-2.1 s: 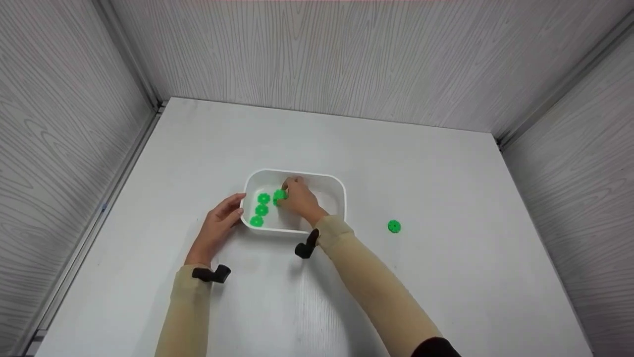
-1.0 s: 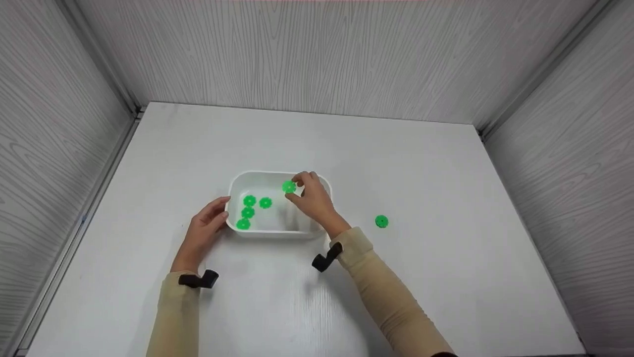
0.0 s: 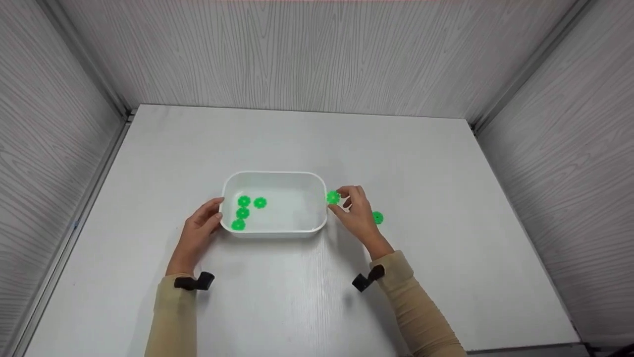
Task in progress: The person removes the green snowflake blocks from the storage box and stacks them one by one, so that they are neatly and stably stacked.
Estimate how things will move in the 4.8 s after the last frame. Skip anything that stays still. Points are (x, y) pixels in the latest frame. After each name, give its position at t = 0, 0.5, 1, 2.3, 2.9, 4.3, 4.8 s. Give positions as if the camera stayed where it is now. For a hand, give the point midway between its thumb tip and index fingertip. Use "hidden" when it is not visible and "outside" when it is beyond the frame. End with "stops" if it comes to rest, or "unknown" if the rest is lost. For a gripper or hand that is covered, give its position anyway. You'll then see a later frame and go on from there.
green snowflake block: (333, 198) (362, 206) (384, 215) (377, 217) stops
right hand: (330, 194) (357, 202) (380, 211) (375, 212) (379, 207) (307, 190) (282, 195)

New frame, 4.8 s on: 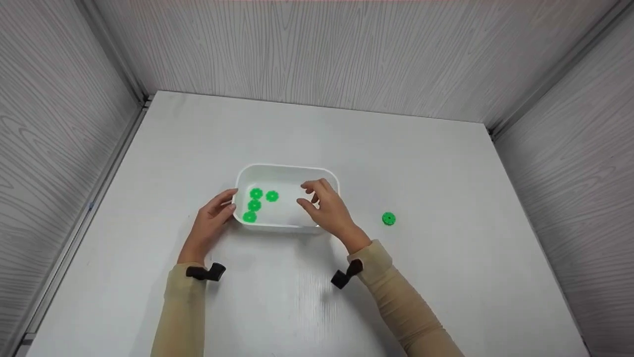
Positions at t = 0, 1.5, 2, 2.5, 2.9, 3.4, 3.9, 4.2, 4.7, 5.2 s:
green snowflake block: (272, 196) (272, 196) (273, 195) (272, 197) (275, 195) (286, 192) (310, 186) (326, 188) (350, 198) (377, 212)
right hand: (296, 189) (268, 190) (268, 192) (268, 193) (271, 190) (282, 188) (306, 183) (323, 184) (346, 194) (372, 208)

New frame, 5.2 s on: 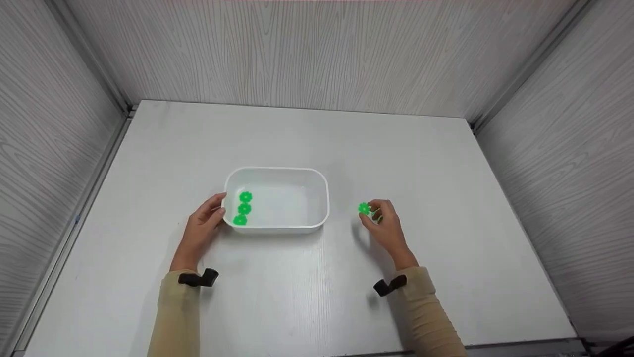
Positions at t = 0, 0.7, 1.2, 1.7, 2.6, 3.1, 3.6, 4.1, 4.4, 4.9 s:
green snowflake block: (365, 208) (378, 214) stops
right hand: (360, 205) (376, 211) (374, 210) (375, 208) (374, 196) (347, 187) (315, 184) (278, 191) (258, 200) (241, 210)

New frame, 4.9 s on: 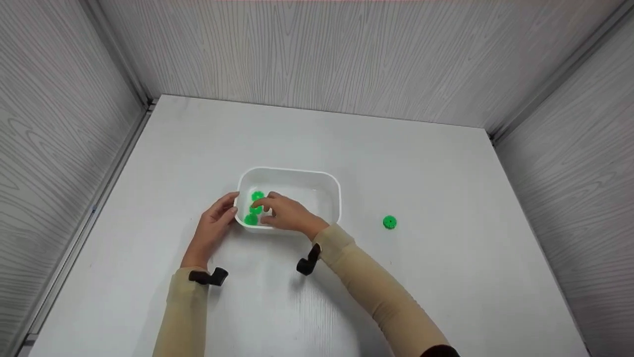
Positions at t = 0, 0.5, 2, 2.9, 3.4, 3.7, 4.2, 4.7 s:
green snowflake block: (251, 219) (251, 219) (269, 207) (302, 198) (327, 199) (347, 199) (373, 211) (391, 217)
right hand: (253, 210) (246, 214) (265, 204) (298, 194) (323, 195) (341, 196) (367, 206) (385, 213)

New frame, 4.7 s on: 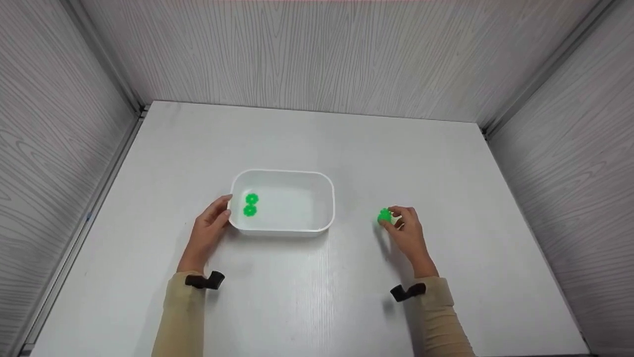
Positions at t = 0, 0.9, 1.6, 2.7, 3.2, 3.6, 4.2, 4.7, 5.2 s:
right hand: (380, 210) (383, 213) (382, 212) (374, 206) (355, 201) (341, 200) (320, 197) (301, 200) (283, 202)

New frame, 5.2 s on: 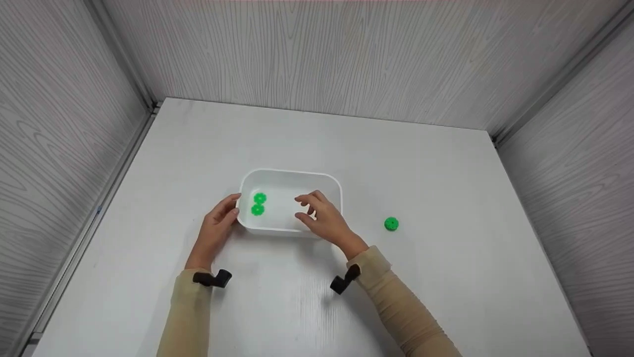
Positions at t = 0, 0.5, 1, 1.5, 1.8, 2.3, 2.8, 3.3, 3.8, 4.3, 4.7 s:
green snowflake block: (258, 209) (258, 209) (258, 209) (258, 209) (258, 209) (256, 209) (258, 209) (261, 210) (261, 209) (268, 207) (280, 206)
right hand: (292, 202) (280, 201) (271, 199) (258, 202) (255, 205) (253, 206) (252, 208) (254, 207) (255, 205) (262, 204) (273, 203)

